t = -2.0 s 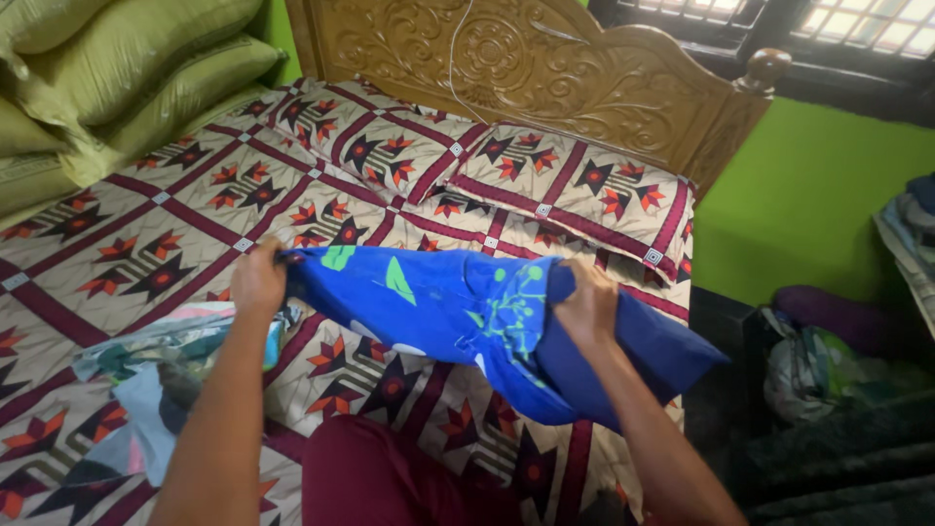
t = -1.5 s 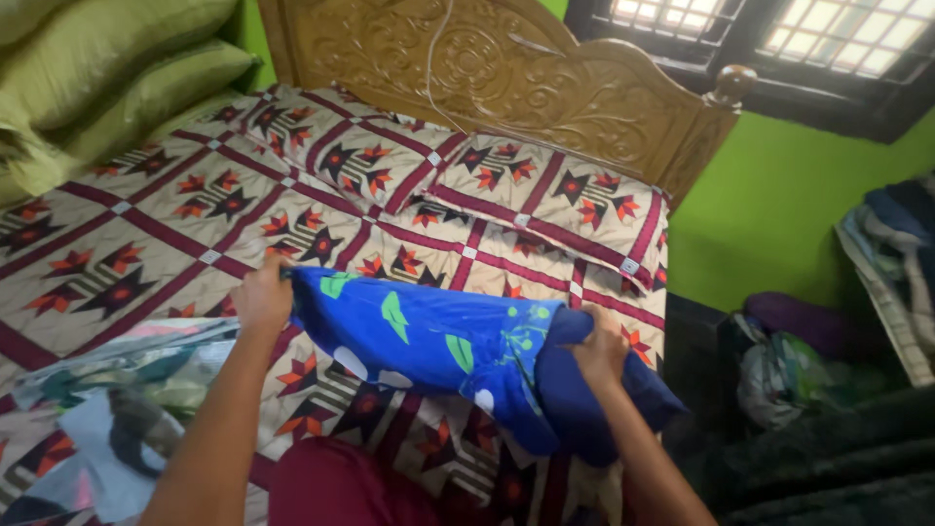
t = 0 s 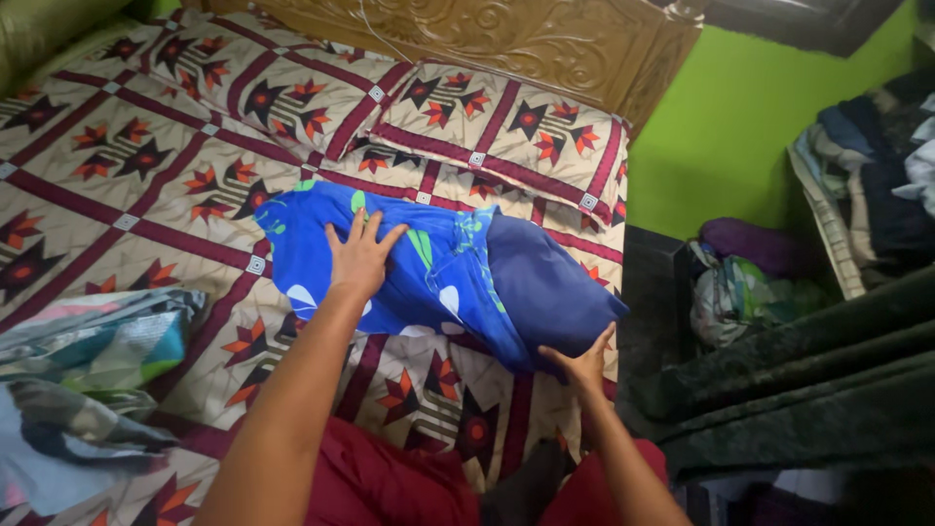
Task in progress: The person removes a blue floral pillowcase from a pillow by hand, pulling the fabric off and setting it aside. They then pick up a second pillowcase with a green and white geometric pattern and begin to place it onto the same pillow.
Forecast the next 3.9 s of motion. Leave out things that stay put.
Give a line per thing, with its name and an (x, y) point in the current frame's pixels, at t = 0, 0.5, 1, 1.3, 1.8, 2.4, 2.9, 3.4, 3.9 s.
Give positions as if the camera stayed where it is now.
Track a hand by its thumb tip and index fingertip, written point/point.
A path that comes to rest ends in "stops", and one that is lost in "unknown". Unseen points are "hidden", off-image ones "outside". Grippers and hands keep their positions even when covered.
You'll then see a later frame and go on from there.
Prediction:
blue floral pillowcase: (394, 269) (410, 258) (415, 256) (413, 256) (403, 257) (413, 261) (427, 268) (409, 267) (404, 262)
navy blue pillow: (533, 289) (543, 280) (547, 282) (548, 289) (537, 286) (543, 280) (572, 274) (547, 280) (545, 284)
left hand: (384, 265)/(404, 226) (404, 288)/(410, 242) (464, 329)/(473, 294) (459, 333)/(460, 302) (421, 311)/(405, 303) (344, 282)/(348, 288) (336, 273)/(331, 270) (314, 303)/(290, 302) (457, 335)/(456, 309)
right hand: (545, 346)/(619, 322) (554, 315)/(608, 300) (522, 338)/(543, 320) (502, 326)/(512, 325) (521, 330)/(516, 331) (542, 306)/(540, 306) (579, 274)/(586, 279) (560, 303)/(567, 314) (547, 319)/(544, 325)

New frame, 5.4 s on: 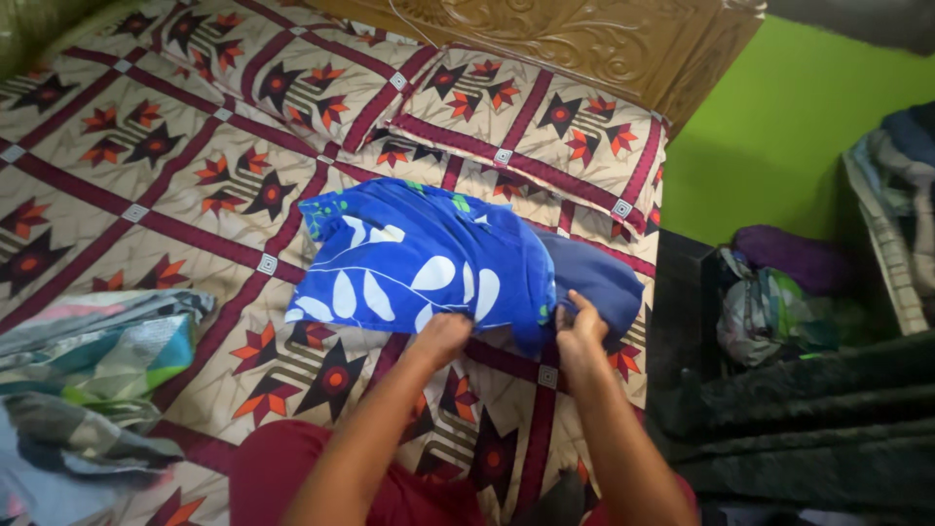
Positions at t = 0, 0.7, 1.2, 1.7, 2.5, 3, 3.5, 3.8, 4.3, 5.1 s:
blue floral pillowcase: (424, 263) (403, 268) (398, 269) (390, 258) (405, 264) (406, 266) (407, 262) (400, 270) (403, 292) (385, 279)
navy blue pillow: (581, 283) (546, 296) (542, 301) (519, 282) (529, 286) (537, 289) (546, 286) (558, 289) (543, 295) (545, 306)
left hand: (463, 334)/(468, 329) (407, 335)/(400, 324) (467, 341)/(455, 330) (397, 311)/(385, 303) (356, 318)/(330, 308) (347, 313)/(337, 320) (324, 295)/(316, 303) (242, 294)/(234, 299) (305, 281)/(277, 267) (420, 303)/(413, 274)
right hand: (571, 292)/(578, 294) (582, 324)/(585, 334) (501, 321)/(502, 332) (525, 303)/(533, 309) (475, 331)/(458, 296) (462, 317)/(456, 296) (480, 295)/(467, 275) (525, 282)/(510, 263) (500, 350)/(488, 310) (484, 266)/(495, 235)

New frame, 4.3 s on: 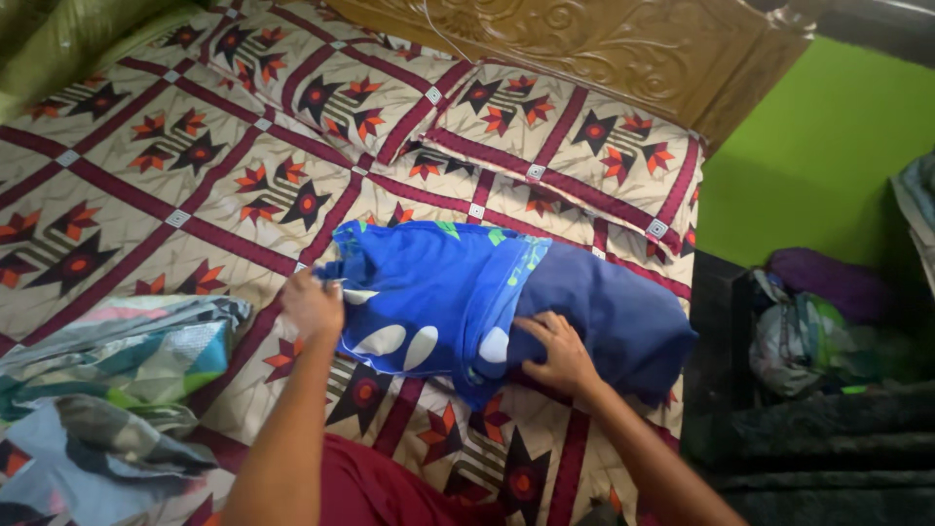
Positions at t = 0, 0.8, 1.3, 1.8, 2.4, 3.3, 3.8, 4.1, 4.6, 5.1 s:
blue floral pillowcase: (431, 300) (414, 287) (425, 284) (437, 287) (427, 326) (428, 328) (429, 332) (420, 344) (417, 360) (421, 348)
navy blue pillow: (577, 310) (573, 317) (577, 315) (588, 327) (599, 365) (594, 388) (595, 391) (579, 372) (567, 359) (575, 365)
left hand: (335, 286)/(308, 271) (448, 312)/(442, 282) (448, 316)/(444, 287) (447, 279)/(435, 265) (493, 290)/(496, 274) (415, 258)/(426, 250) (480, 276)/(474, 247) (466, 288)/(455, 269) (458, 302)/(449, 294) (450, 297)/(453, 283)
right hand: (531, 364)/(519, 323) (511, 275)/(523, 243) (514, 279)/(532, 249) (529, 285)/(548, 272) (529, 333)/(549, 333) (517, 380)/(551, 336) (531, 355)/(551, 328) (501, 333)/(509, 303) (492, 324)/(506, 279) (506, 320)/(536, 295)

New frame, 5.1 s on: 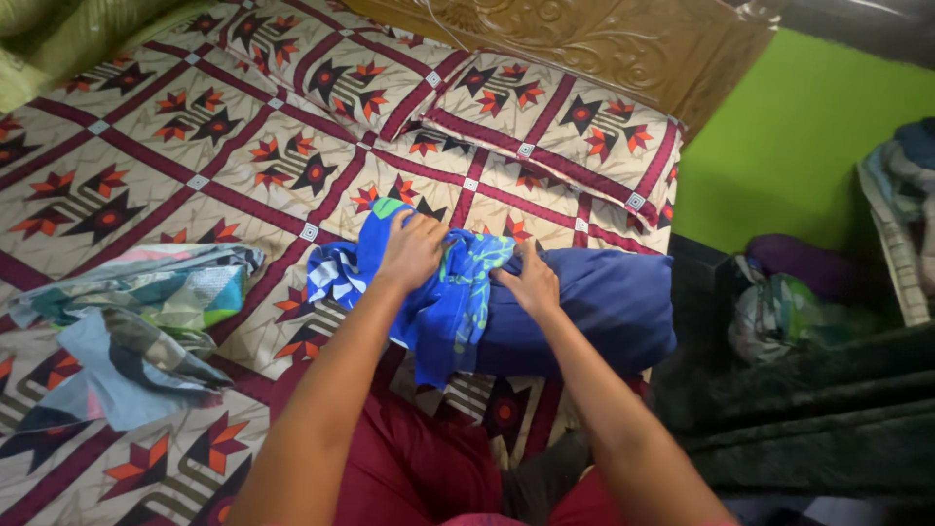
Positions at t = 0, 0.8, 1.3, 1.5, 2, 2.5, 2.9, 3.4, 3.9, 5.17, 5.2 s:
blue floral pillowcase: (416, 289) (402, 283) (403, 291) (401, 292) (391, 298) (382, 316) (379, 316) (380, 318) stops
navy blue pillow: (552, 310) (541, 309) (544, 313) (542, 312) (542, 310) (529, 306) (525, 306) (523, 309) (522, 308) (513, 295) (513, 292)
left hand: (443, 245)/(445, 233) (362, 221)/(357, 219) (441, 236)/(418, 206) (462, 256)/(433, 219) (434, 245)/(423, 232) (385, 236)/(397, 224) (376, 245)/(384, 234) (372, 254)/(384, 233) (370, 252)/(383, 235) (375, 286)/(371, 248) (374, 285)/(373, 247)
right hand: (492, 270)/(518, 251) (479, 275)/(508, 262) (484, 281)/(502, 253) (481, 286)/(498, 253) (454, 288)/(478, 245) (455, 290)/(481, 249) (456, 291)/(479, 252) (457, 291)/(482, 253) (457, 291)/(483, 254) (476, 291)/(501, 253) (475, 293)/(501, 254)

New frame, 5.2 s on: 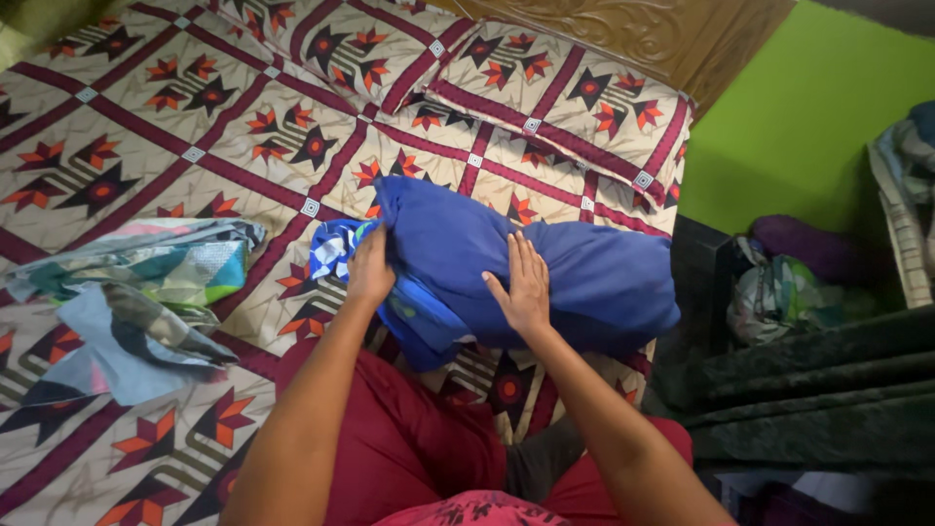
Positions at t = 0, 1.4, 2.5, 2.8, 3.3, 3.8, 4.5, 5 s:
blue floral pillowcase: (392, 304) (365, 264) (371, 266) (375, 274) (366, 264) stops
navy blue pillow: (526, 275) (524, 259) (532, 253) (531, 254) (528, 255) (530, 250) (542, 200) (540, 177)
left hand: (382, 264)/(381, 225) (410, 315)/(403, 306) (388, 304)/(389, 296) (397, 301)/(383, 284) (405, 260)/(397, 269) (408, 227)/(401, 235) (425, 146)/(416, 142) (453, 128)/(432, 115)
right hand: (486, 275)/(514, 236) (455, 302)/(452, 262) (456, 282)/(438, 229) (470, 254)/(462, 207) (469, 299)/(481, 243) (566, 300)/(549, 261) (588, 204)/(595, 178) (566, 171)/(587, 143)

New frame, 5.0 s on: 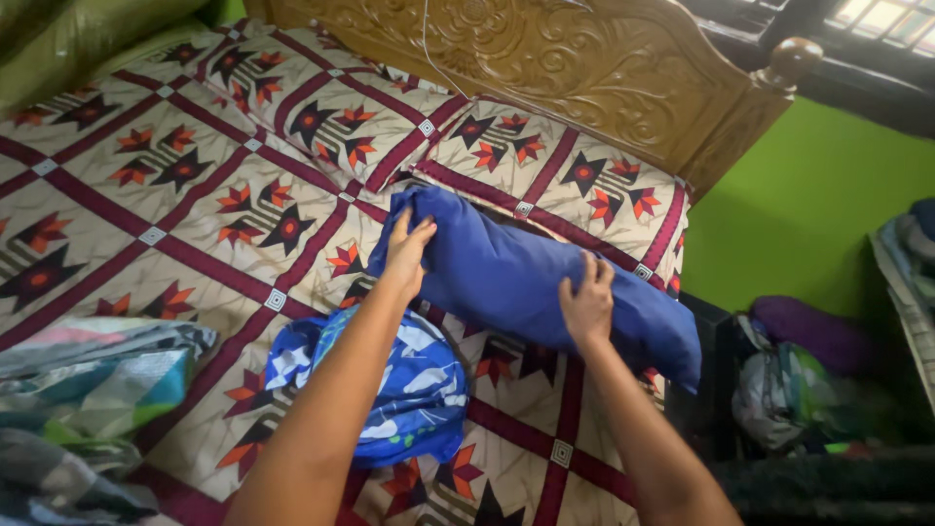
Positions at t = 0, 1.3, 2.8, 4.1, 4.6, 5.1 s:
blue floral pillowcase: (387, 383) (379, 403) (377, 436) (444, 441) (440, 469) (445, 488)
navy blue pillow: (533, 282) (541, 259) (555, 321) stops
left hand: (433, 227)/(410, 206) (378, 375)/(366, 332) (441, 419)/(417, 389) (413, 381)/(406, 369) (446, 385)/(435, 370) (463, 422)/(463, 395)
right hand: (563, 277)/(587, 247) (532, 336)/(548, 293) (501, 416)/(504, 387) (603, 376)/(601, 365) (518, 427)/(545, 375) (520, 394)/(516, 374)

